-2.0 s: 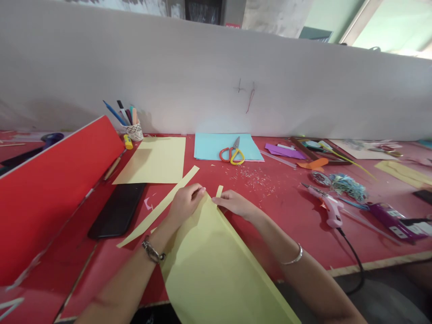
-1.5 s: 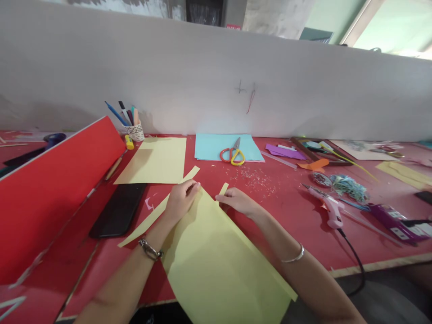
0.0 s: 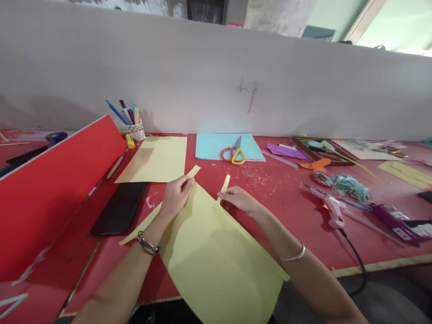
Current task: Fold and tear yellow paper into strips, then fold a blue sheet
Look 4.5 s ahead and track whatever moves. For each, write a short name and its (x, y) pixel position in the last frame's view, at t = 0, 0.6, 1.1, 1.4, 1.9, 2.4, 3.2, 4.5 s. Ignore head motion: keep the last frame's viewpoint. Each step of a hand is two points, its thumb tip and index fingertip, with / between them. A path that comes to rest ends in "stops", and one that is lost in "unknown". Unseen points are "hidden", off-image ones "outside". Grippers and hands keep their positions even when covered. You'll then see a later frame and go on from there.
large yellow paper sheet: (216, 259) (217, 261) (216, 261) (214, 259) (212, 257) (214, 258) (212, 255) (210, 251)
narrow curled yellow paper strip: (224, 187) (216, 191) (217, 194) (217, 189) (223, 192) (228, 191) stops
left hand: (194, 180)/(191, 190) (196, 181)/(192, 191) (196, 182)/(193, 191) (192, 180)/(189, 189) (188, 178)/(185, 187) (191, 180)/(188, 189) (189, 178)/(185, 187) (183, 176)/(180, 186)
right hand: (213, 196)/(219, 206) (210, 203)/(222, 212) (211, 200)/(215, 210) (211, 200)/(214, 209) (215, 195)/(218, 207) (209, 206)/(213, 213) (215, 205)/(216, 211) (214, 206)/(222, 216)

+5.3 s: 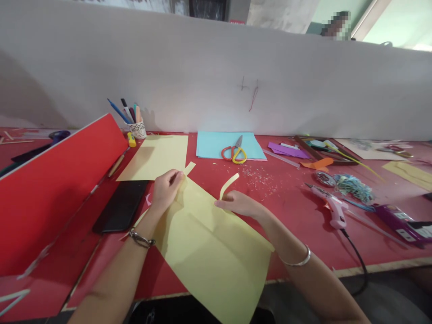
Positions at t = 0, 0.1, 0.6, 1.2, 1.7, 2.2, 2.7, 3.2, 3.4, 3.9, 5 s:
large yellow paper sheet: (208, 246) (208, 246) (206, 241) (206, 241) (205, 238) (203, 234) (203, 232) (201, 225) (203, 226) (202, 224) (201, 221)
narrow curled yellow paper strip: (224, 187) (226, 190) (233, 185) (232, 189) (237, 184) (243, 186) (242, 185) (248, 180) (246, 184) (244, 175) hidden
left hand: (182, 174)/(178, 184) (182, 174)/(178, 184) (175, 171)/(173, 181) (176, 172)/(173, 182) (173, 171)/(171, 181) (170, 169)/(168, 180) (169, 169)/(166, 180) (164, 167)/(161, 179) stops
right hand: (214, 203)/(233, 207) (215, 205)/(235, 205) (223, 199)/(229, 207) (219, 204)/(236, 210) (223, 201)/(228, 209) (226, 199)/(231, 206) (227, 199)/(228, 204) (232, 192)/(234, 199) (227, 201)/(236, 206) (229, 196)/(236, 204) unknown

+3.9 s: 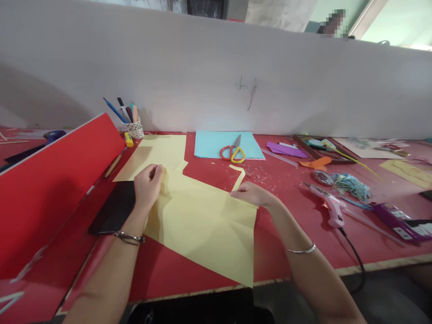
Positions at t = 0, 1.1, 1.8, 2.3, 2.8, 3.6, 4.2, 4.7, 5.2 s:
large yellow paper sheet: (200, 224) (199, 221) (198, 216) (198, 215) (197, 211) stops
narrow curled yellow paper strip: (242, 175) hidden (247, 171) (246, 172) (248, 168) (249, 169) (250, 169) (250, 171) (249, 166)
left hand: (160, 167)/(158, 179) (159, 167)/(155, 179) (155, 167)/(153, 178) (155, 166)/(154, 177) (152, 166)/(152, 176) stops

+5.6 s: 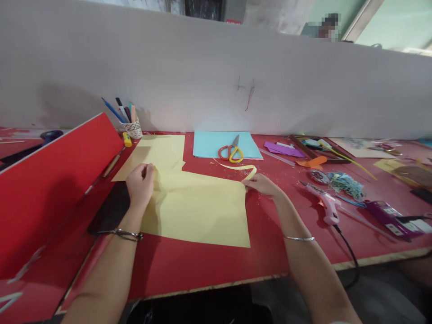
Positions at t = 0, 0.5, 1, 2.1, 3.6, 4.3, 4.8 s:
large yellow paper sheet: (196, 208) (195, 207) (195, 212) (197, 231) (197, 231) (198, 234) (209, 259)
narrow curled yellow paper strip: (247, 167) (248, 167) (244, 165) hidden (213, 154) (229, 170) (229, 170)
left hand: (151, 166)/(151, 176) (149, 166)/(149, 176) (151, 166)/(150, 176) (243, 225)/(256, 198) (176, 249)/(183, 243) (174, 269)/(183, 264) (193, 224)/(198, 205)
right hand: (240, 184)/(245, 191) (241, 181)/(243, 187) (247, 172)/(249, 180) (234, 218)/(253, 233) (231, 150)/(219, 152) (224, 199)/(220, 194) (228, 199)/(227, 206)

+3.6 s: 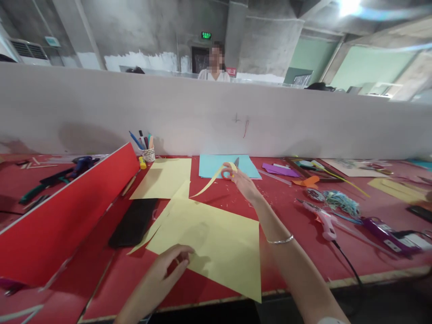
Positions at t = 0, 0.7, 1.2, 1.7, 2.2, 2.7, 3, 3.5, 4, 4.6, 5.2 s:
large yellow paper sheet: (208, 241) (207, 240) (219, 249) (213, 261) (219, 271) (207, 270) (215, 281) (224, 283) (222, 254) (224, 265) (226, 269)
narrow curled yellow paper strip: (217, 175) (231, 188) stops
left hand: (187, 258)/(193, 255) (186, 276)/(193, 275) (203, 233)/(206, 218) (216, 223)/(216, 229) (216, 230)/(214, 243) (199, 231)/(193, 248) (207, 235)/(201, 248) (187, 233)/(186, 246) (171, 212)/(171, 218) (203, 198)/(201, 207) (211, 199)/(211, 205)
right hand: (232, 171)/(223, 173) (228, 216)/(224, 211) (231, 215)/(231, 221) (229, 223)/(218, 218) (226, 228)/(225, 236) (261, 214)/(258, 222) (229, 233)/(231, 242) (230, 233)/(233, 243) (242, 217)/(246, 225) (214, 206)/(219, 205) (219, 197)/(220, 203)

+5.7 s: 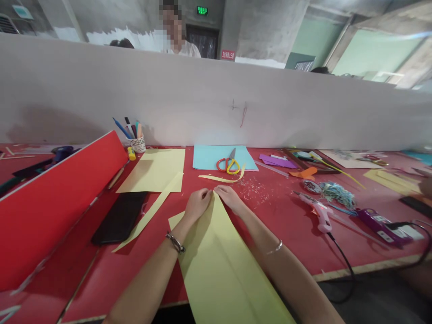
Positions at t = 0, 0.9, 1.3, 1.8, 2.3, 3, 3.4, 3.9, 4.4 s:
large yellow paper sheet: (221, 268) (221, 220) (224, 170) (231, 158) stops
wide yellow paper strip: (153, 211) (153, 211) (148, 216) (149, 219) (199, 202) (219, 208) (220, 222) (216, 229) (211, 234)
left hand: (211, 191)/(207, 201) (183, 181)/(184, 178) (174, 191)/(171, 179) (170, 192)/(167, 186) (205, 193)/(203, 197) (212, 211)/(212, 212) (206, 228)/(205, 231) (202, 234)/(201, 237) (197, 239)/(195, 246)
right hand: (213, 188)/(217, 195) (227, 202)/(231, 204) (234, 178)/(237, 180) (227, 175)/(228, 170) (222, 191)/(222, 177) (236, 203)/(233, 207) (239, 220)/(239, 218) (219, 231)/(222, 238) (212, 236)/(214, 243)

